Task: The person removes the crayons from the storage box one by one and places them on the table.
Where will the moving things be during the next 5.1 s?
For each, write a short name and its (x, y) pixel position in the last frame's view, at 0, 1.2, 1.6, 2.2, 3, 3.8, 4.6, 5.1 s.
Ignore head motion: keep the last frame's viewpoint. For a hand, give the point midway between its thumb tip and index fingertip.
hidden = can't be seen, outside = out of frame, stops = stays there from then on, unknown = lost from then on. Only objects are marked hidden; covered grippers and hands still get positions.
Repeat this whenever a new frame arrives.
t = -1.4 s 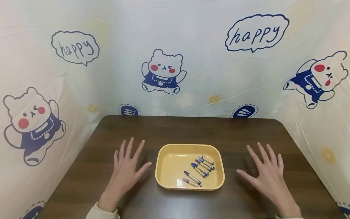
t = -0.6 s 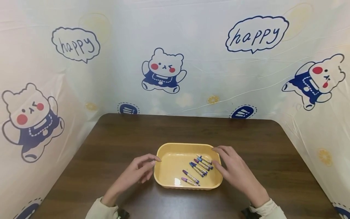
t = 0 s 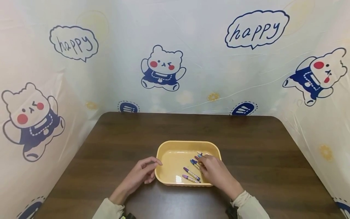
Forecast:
dark blue crayon: (197, 163) (195, 166) (199, 159) (198, 160) (229, 154) (232, 165) stops
right hand: (194, 166) (196, 170) (197, 163) (197, 165) (225, 157) (227, 168) (227, 171) (227, 168)

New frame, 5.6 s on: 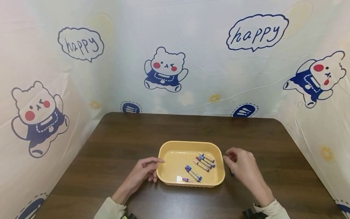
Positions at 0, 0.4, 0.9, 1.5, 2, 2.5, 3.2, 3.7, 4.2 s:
bright blue crayon: (194, 172) (194, 172) (194, 172) (192, 171) (191, 172) (189, 171) (189, 168) (189, 164) (197, 155)
right hand: (220, 156) (206, 158) (192, 167) (189, 173) (189, 173) (185, 171) (185, 170) (186, 166) (193, 157)

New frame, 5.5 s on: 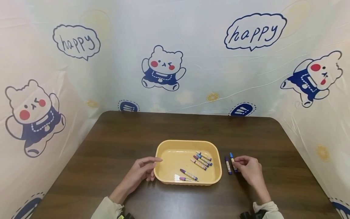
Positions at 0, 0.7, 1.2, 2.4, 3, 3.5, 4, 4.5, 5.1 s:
right hand: (229, 162) (225, 165) (225, 165) (214, 149) (194, 156) (187, 174) (186, 178) (187, 171) (186, 174)

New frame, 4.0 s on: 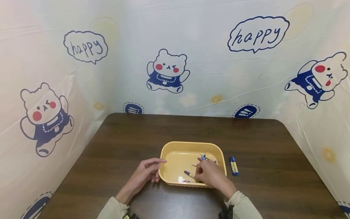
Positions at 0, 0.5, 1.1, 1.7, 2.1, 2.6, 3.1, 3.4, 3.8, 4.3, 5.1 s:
dark purple crayon: (191, 176) (193, 172) (194, 175) (193, 176) (196, 169) (201, 164) (203, 161) (211, 159) (226, 157) (242, 160) (237, 165)
right hand: (191, 179) (192, 172) (190, 175) (192, 177) (193, 170) (196, 165) (199, 163) (206, 162) (221, 158) (236, 161) (234, 167)

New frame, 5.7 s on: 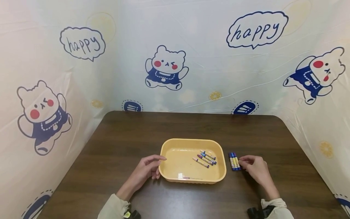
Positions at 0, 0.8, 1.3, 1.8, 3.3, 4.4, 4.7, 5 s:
light purple crayon: (191, 178) (191, 178) (191, 178) (191, 178) (197, 176) (199, 167) (203, 164) (204, 161)
right hand: (235, 162) (235, 153) (224, 147) (210, 147) (193, 178) (196, 169) (198, 167) (200, 163)

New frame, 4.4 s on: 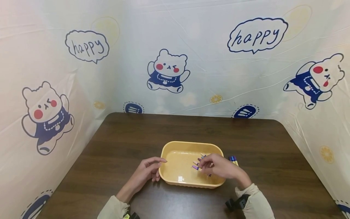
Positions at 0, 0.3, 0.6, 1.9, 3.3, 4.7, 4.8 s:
light purple crayon: (200, 169) (203, 167) (205, 164) (242, 160) (239, 164) (238, 167) (238, 167)
right hand: (196, 171) (198, 169) (201, 166) (236, 160) (236, 165) (225, 154) (221, 153)

